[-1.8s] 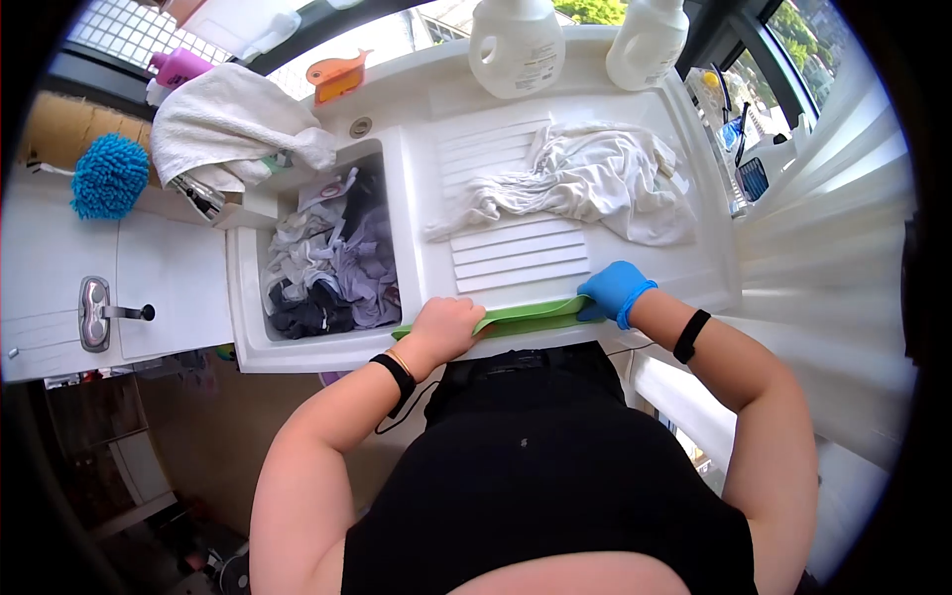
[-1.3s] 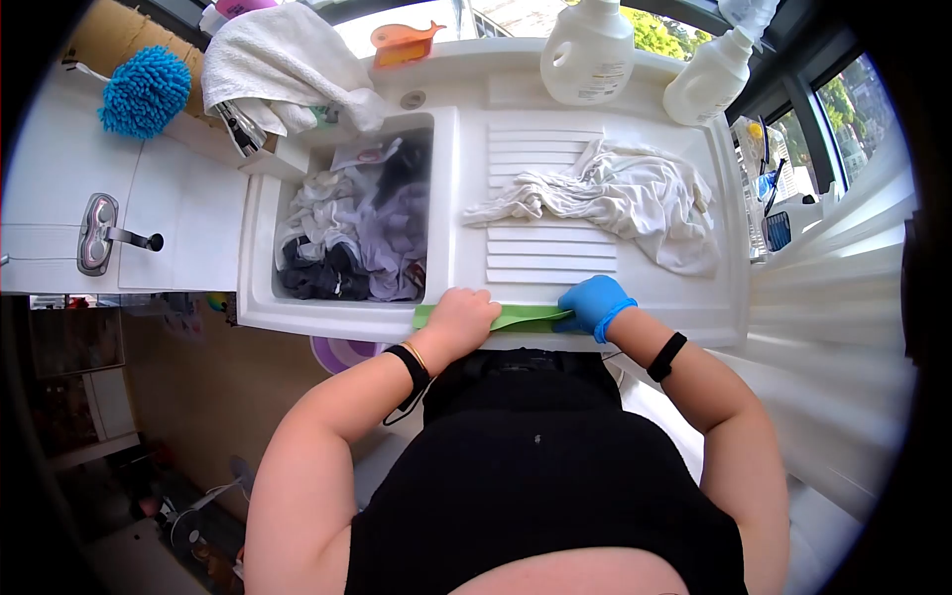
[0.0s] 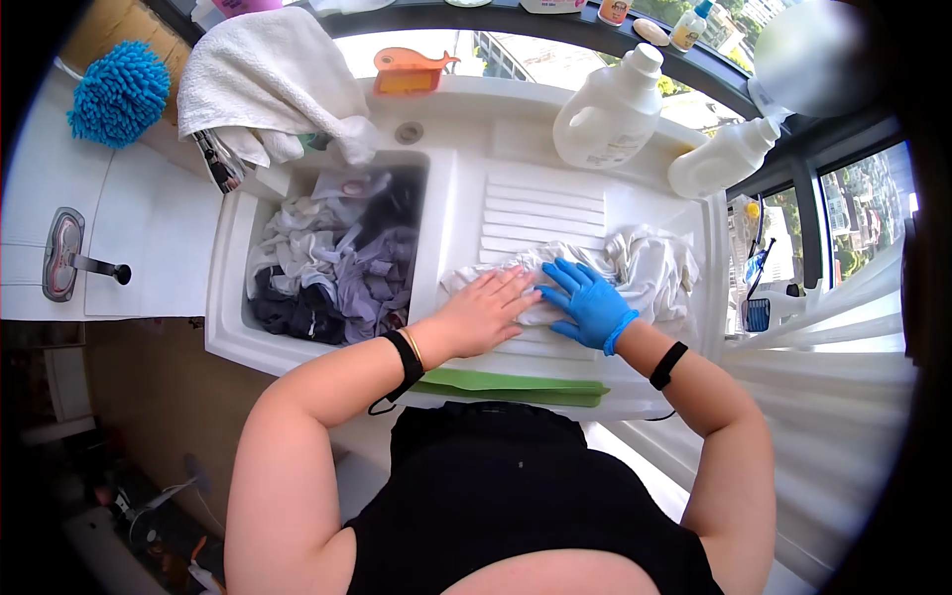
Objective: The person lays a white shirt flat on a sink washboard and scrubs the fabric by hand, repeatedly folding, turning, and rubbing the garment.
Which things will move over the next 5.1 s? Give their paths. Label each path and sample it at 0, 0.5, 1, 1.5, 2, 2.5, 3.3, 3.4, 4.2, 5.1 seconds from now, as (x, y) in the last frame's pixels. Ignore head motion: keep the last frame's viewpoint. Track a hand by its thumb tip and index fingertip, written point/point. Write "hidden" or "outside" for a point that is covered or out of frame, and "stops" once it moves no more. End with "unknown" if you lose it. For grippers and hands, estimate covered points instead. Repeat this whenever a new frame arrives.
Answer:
white printed shirt: (595, 277) (591, 286) (584, 279) (605, 248) (568, 269) (561, 269) (568, 276) (567, 277) (567, 285) (568, 286)
left hand: (518, 331)/(538, 293) (521, 324)/(546, 299) (480, 293)/(475, 261) (470, 229)/(470, 221) (344, 239)/(350, 238) (338, 239)/(343, 246) (491, 305)/(496, 255) (487, 312)/(491, 265) (524, 286)/(524, 237) (504, 311)/(515, 276)
right hand: (556, 327)/(544, 286) (551, 317)/(538, 278) (559, 270)/(561, 241) (616, 199)/(623, 189) (551, 353)/(551, 343) (550, 332)/(549, 325) (562, 331)/(563, 326) (566, 325)/(566, 319) (543, 276)/(542, 232) unknown

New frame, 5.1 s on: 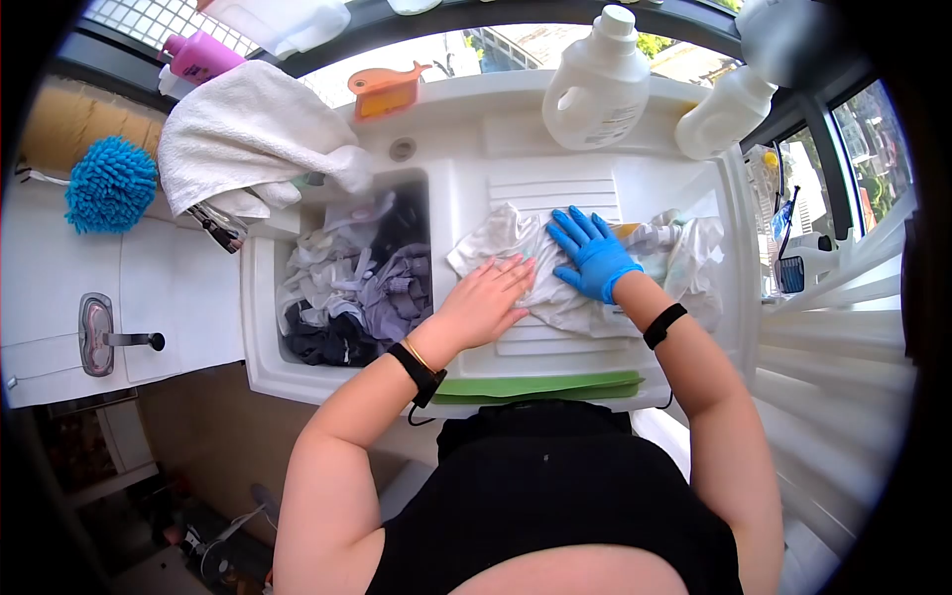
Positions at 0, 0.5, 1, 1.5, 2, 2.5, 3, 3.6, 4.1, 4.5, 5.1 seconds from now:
white printed shirt: (592, 272) (591, 266) (578, 276) (606, 260) (614, 250) (617, 255) (578, 242) (583, 251) (595, 249) (601, 254) (621, 243)
left hand: (523, 315)/(530, 277) (484, 311)/(497, 277) (499, 267)/(502, 268) (531, 326)/(535, 274) (537, 275)/(540, 233) (532, 265)/(537, 228) (366, 235)/(376, 233) (476, 214)/(505, 230) (513, 221)/(525, 203) (501, 279)/(498, 271) (523, 234)/(521, 229)

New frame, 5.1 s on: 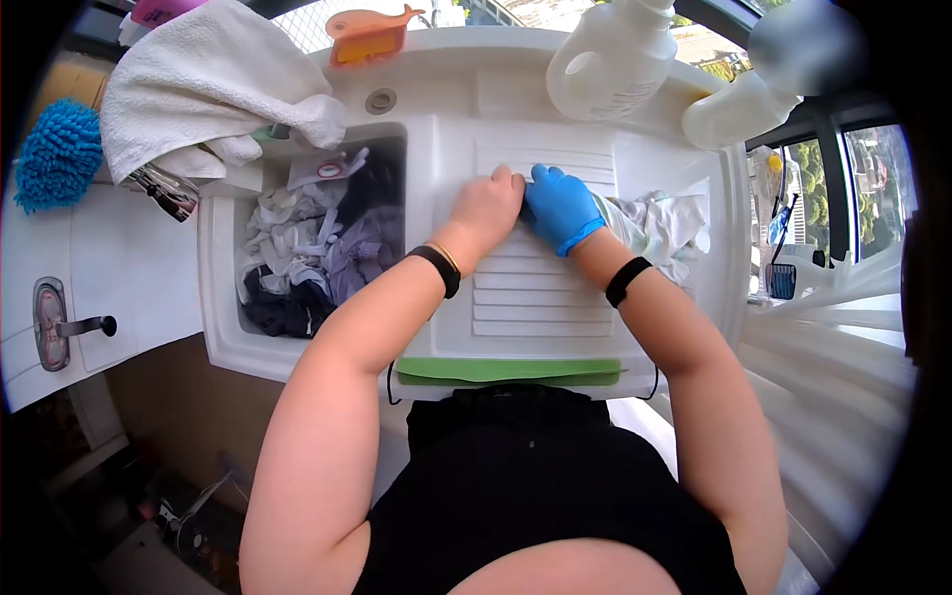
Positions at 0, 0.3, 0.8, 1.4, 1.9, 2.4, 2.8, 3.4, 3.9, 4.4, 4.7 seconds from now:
white printed shirt: (617, 226) (620, 239) (614, 218) (618, 253) (620, 222) (614, 222) (617, 221) (602, 232) (622, 234) stops
left hand: (511, 205)/(509, 199) (509, 239)/(506, 234) (506, 190)/(505, 184) (505, 273)/(501, 266) (508, 203)/(504, 200) (509, 193)/(506, 186) (512, 190)/(511, 185) (482, 233)/(483, 227) (513, 235)/(509, 225) (509, 258)/(501, 251) (508, 241)/(504, 238)
right hand: (526, 207)/(537, 201) (524, 243)/(534, 237) (521, 198)/(529, 194) (530, 276)/(538, 265) (517, 211)/(525, 201) (520, 201)/(531, 195) (526, 200)/(537, 193) (555, 251)/(564, 239) (527, 231)/(539, 229) (530, 249)/(540, 245) (528, 242)/(535, 238)

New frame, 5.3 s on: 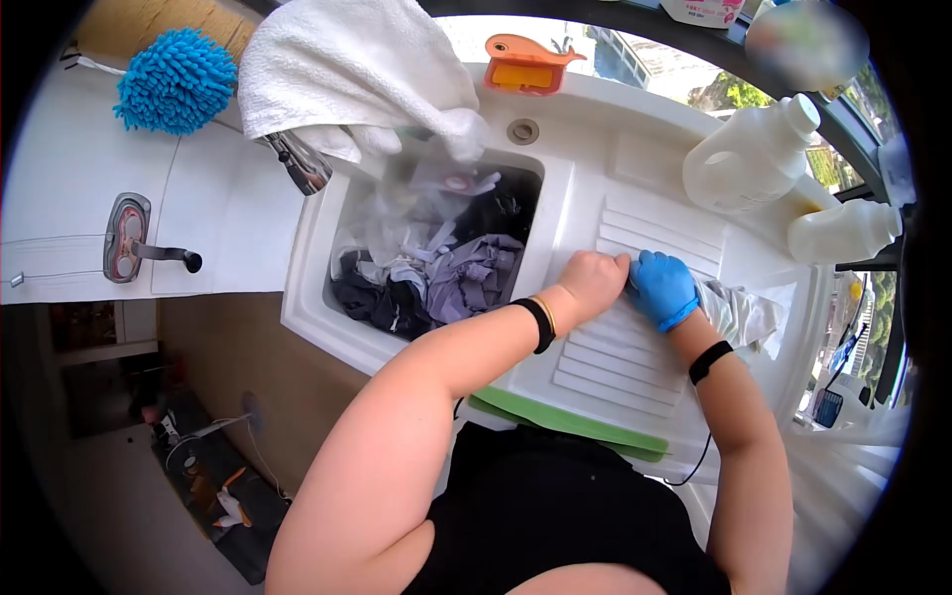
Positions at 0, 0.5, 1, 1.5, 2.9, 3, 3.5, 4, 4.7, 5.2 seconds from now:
white printed shirt: (714, 308) (717, 312) (709, 336) (703, 329) (707, 315) (710, 309) (706, 308) (704, 331) (711, 314) (710, 317)
left hand: (617, 275)/(615, 272) (624, 267)/(622, 260) (604, 332)/(601, 324) (593, 317)/(588, 305) (612, 289)/(610, 286) (619, 252)/(619, 249) (620, 263)/(617, 260) (605, 320)/(603, 314) (622, 281)/(619, 276) (617, 293)/(616, 289)
right hand: (629, 281)/(639, 280) (632, 268)/(641, 271) (618, 334)/(627, 333) (634, 341)/(642, 336) (625, 294)/(635, 294) (630, 255)/(640, 258) (625, 272)/(635, 269) (617, 330)/(630, 323) (630, 293)/(638, 293) (634, 294)/(642, 290)

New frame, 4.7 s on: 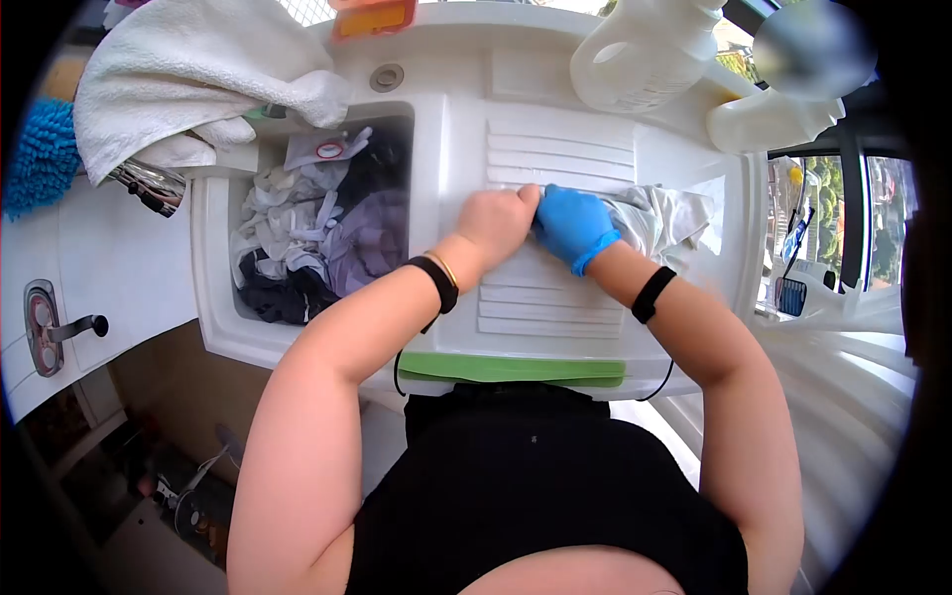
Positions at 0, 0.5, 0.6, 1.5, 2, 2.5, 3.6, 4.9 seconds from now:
white printed shirt: (635, 222) (635, 224) (636, 221) (613, 255) (636, 215) (577, 262) (559, 250) (546, 242)
left hand: (525, 206)/(520, 202) (522, 221)/(520, 216) (527, 173)/(523, 170) (473, 257)/(467, 235) (459, 162)/(468, 142) (395, 229)/(400, 216) (423, 235)/(410, 235) (398, 228)/(402, 185)
right hand: (538, 217)/(548, 215) (543, 218)/(551, 211) (540, 178)/(548, 173) (608, 254)/(609, 237) (713, 155)/(699, 130) (572, 364)/(570, 342) (582, 211)/(574, 192) (585, 213)/(573, 192)

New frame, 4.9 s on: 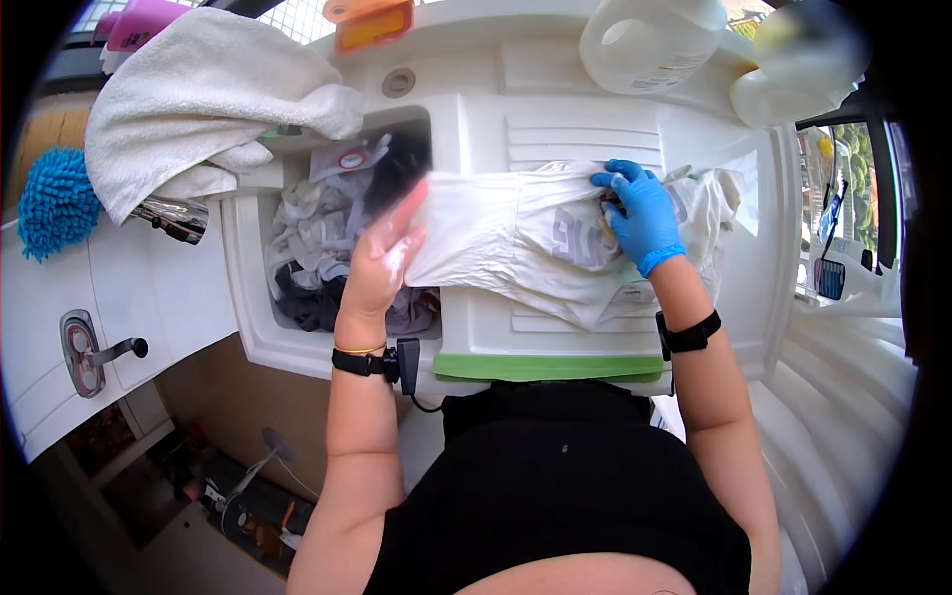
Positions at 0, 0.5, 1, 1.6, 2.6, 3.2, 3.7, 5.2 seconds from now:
white printed shirt: (573, 238) (572, 239) (577, 235) (580, 240) (649, 201) (625, 209) (627, 215) (642, 218)
left hand: (420, 235)/(421, 192) (413, 229)/(412, 192) (447, 220)/(436, 215) (420, 190)/(424, 187) (545, 212)/(534, 202) (507, 270)/(495, 258) (503, 295)/(493, 283) (522, 296)/(535, 266)
right hand: (613, 204)/(599, 182) (613, 205)/(599, 183) (614, 208)/(598, 181) (585, 224)/(579, 198) (580, 223)/(580, 210) (570, 270)/(574, 258) (576, 193)/(573, 175) (586, 287)/(577, 252)

